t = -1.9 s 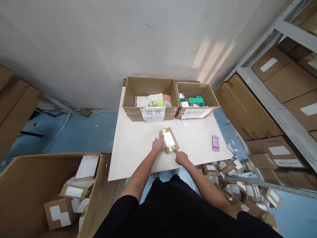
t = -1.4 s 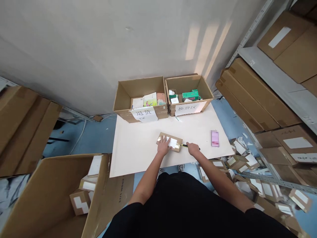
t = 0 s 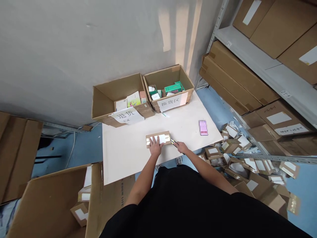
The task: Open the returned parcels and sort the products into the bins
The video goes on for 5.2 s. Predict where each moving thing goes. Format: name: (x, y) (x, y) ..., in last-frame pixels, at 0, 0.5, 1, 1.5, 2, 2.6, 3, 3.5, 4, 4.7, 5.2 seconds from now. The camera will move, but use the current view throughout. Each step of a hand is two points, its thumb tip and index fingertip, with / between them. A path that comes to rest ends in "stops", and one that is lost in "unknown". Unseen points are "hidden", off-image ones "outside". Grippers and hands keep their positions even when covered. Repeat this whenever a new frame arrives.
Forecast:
small cardboard parcel with white label: (158, 139) (161, 139) (159, 139) (155, 141) (156, 142) (156, 142) (159, 142) (158, 144) (154, 143) (137, 148) (140, 143)
black and yellow utility knife: (175, 143) (171, 137) (171, 127) (168, 125) (174, 140) (173, 143) (175, 145) (168, 135) (163, 135) (148, 148) (150, 148)
left hand: (163, 142)/(158, 136) (154, 142)/(152, 136) (157, 146)/(158, 140) (158, 145)/(154, 138) (160, 143)/(156, 136) (160, 143)/(156, 136) (156, 145)/(154, 136) (157, 147)/(150, 143) (154, 145)/(149, 141) (136, 152)/(134, 150) (139, 147)/(140, 145)
right hand: (174, 143)/(177, 147) (167, 140)/(172, 140) (165, 131)/(170, 130) (164, 131)/(169, 128) (169, 136)/(172, 139) (169, 141)/(173, 145) (170, 140)/(173, 144) (163, 139)/(168, 137) (159, 134)/(162, 135) (145, 141)/(148, 143) (146, 143)/(149, 145)

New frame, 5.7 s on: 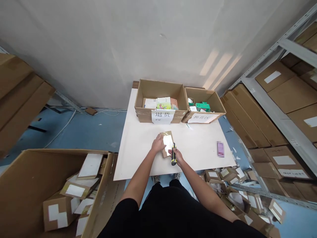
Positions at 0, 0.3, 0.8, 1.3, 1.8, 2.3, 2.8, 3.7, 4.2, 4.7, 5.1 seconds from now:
black and yellow utility knife: (174, 155) (177, 150) (168, 136) (173, 148) (185, 165) (184, 143) (186, 153) (186, 156) (180, 139) (177, 154) (184, 139)
left hand: (165, 145)/(164, 136) (169, 148)/(165, 136) (170, 148)/(165, 136) (169, 148)/(165, 136) (170, 148)/(165, 135) (169, 151)/(162, 142) (172, 149)/(172, 139) (171, 143)/(172, 137) (165, 148)/(163, 143) (168, 143)/(171, 136) (169, 148)/(166, 141)
right hand: (172, 148)/(172, 150) (174, 143)/(175, 147) (167, 136)/(168, 137) (171, 150)/(173, 149) (181, 162)/(184, 164) (178, 143)/(183, 143) (184, 145)/(184, 149) (185, 148)/(185, 153) (174, 136)/(177, 138) (171, 152)/(175, 154) (179, 138)/(182, 139)

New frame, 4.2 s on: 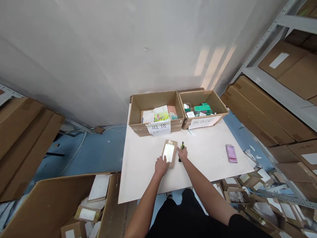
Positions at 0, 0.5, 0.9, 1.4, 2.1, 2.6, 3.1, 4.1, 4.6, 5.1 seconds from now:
small cardboard parcel with white label: (169, 153) (169, 155) (171, 157) (170, 157) (170, 157) (170, 157) (175, 158) (183, 158) stops
black and yellow utility knife: (182, 149) (181, 166) (187, 148) (187, 159) (186, 161) (197, 176) (202, 167) (212, 152) stops
left hand: (168, 162)/(165, 156) (170, 155)/(172, 147) (171, 160)/(168, 153) (173, 159)/(171, 151) (172, 161)/(171, 152) (171, 159)/(169, 149) (175, 157)/(168, 154) (177, 160)/(176, 162) (175, 160)/(169, 157) (185, 164)/(179, 158)
right hand: (175, 146)/(179, 148) (175, 164)/(180, 165) (182, 147)/(185, 149) (183, 154)/(186, 160) (185, 160)/(187, 164) (196, 167)/(195, 172) unknown

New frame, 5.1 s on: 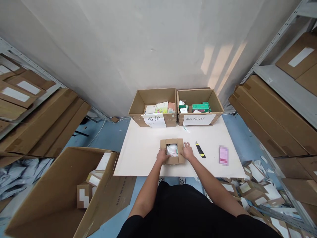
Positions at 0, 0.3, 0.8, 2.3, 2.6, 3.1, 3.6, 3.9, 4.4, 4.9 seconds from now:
small cardboard parcel with white label: (172, 151) (173, 155) (173, 151) (175, 152) (175, 151) (174, 152) (173, 151) (173, 150) (155, 148) (151, 149)
small green product carton: hidden (174, 160) (174, 160) (174, 160) (175, 155) (172, 146) (173, 145) (172, 144) (180, 142) (180, 147)
left hand: (170, 156)/(167, 150) (171, 170)/(168, 154) (173, 169)/(169, 154) (174, 168)/(170, 163) (175, 169)/(171, 163) (174, 169)/(170, 163) (174, 169)/(171, 162) (174, 167)/(170, 163) (156, 163)/(152, 161) (159, 154)/(160, 147)
right hand: (181, 153)/(181, 148) (177, 152)/(173, 148) (177, 144)/(173, 138) (175, 161)/(169, 148) (177, 151)/(172, 141) (171, 148)/(173, 141) (173, 150)/(171, 140) (174, 148)/(171, 137) (182, 142)/(181, 133) (181, 147)/(181, 141)

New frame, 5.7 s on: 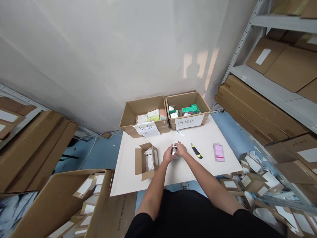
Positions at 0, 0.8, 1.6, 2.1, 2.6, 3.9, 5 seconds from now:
pale bottle with silver cap: hidden (174, 152) (174, 150) (171, 152) (170, 138) (170, 136) (167, 131)
left hand: (177, 158)/(173, 144) (176, 161)/(173, 146) (175, 157)/(173, 147) (175, 159)/(172, 148) (174, 159)/(170, 147) (173, 132)/(157, 119) (170, 128)/(156, 116)
right hand: (176, 155)/(175, 148) (176, 150)/(176, 149) (176, 153)/(174, 148) (174, 155)/(172, 151) (171, 136)/(169, 128) (168, 142)/(173, 122) (166, 142)/(173, 123)

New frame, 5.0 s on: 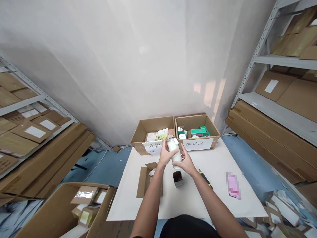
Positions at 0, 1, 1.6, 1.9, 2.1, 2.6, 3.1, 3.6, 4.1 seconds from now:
small green product carton: (178, 178) (178, 178) (178, 178) (179, 178) (180, 172) (180, 170) (181, 170) (180, 154) (186, 127)
pale bottle with silver cap: (175, 152) (177, 153) (182, 167) (185, 161) (182, 160) (182, 166) (180, 169) (181, 152) (188, 123)
left hand: (178, 149)/(165, 136) (178, 151)/(165, 138) (180, 172)/(172, 154) (182, 185)/(178, 171) (183, 179)/(178, 168) (184, 176)/(180, 167) (182, 176)/(176, 169) (180, 159)/(178, 153) (184, 125)/(182, 121)
right hand: (173, 164)/(181, 144) (175, 164)/(183, 144) (180, 162)/(178, 151) (184, 158)/(186, 148) (182, 158)/(185, 149) (181, 170)/(180, 161) (185, 175)/(186, 167) (185, 156)/(185, 154) (192, 124)/(193, 120)

